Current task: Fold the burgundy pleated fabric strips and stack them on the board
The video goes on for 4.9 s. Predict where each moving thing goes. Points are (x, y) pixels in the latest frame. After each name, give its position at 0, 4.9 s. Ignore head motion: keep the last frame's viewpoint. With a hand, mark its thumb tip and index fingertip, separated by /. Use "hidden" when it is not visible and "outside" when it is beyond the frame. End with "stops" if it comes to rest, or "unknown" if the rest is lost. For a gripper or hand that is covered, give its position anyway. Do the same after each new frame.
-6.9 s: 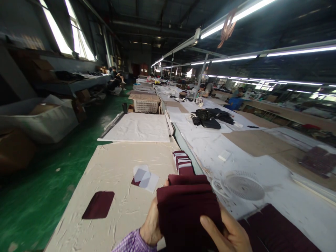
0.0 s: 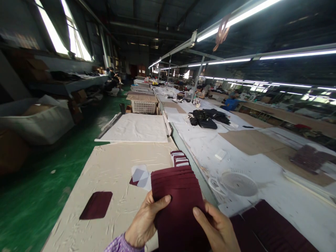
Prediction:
burgundy fabric stack: (178, 206) outside
right hand: (194, 207)/(193, 219) (236, 222)/(240, 214)

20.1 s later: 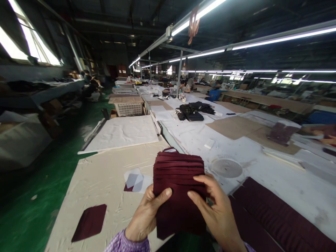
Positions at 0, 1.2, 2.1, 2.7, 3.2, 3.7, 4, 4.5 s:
burgundy fabric stack: (180, 195) (177, 191) (175, 192) (170, 191) (175, 194) (177, 198) (176, 198) (175, 196)
left hand: (172, 190)/(173, 183) (171, 185)/(172, 180) (163, 178)/(168, 176) (159, 176)/(163, 170) (164, 180)/(169, 177) (159, 178)/(168, 173) (157, 176)/(166, 170) (155, 177)/(165, 174)
right hand: (192, 189)/(194, 179) (189, 188)/(187, 178) (190, 190)/(189, 188) (187, 191)/(192, 202) (187, 191)/(184, 190) (191, 192)/(188, 186) (189, 199)/(186, 201) (185, 189)/(185, 193)

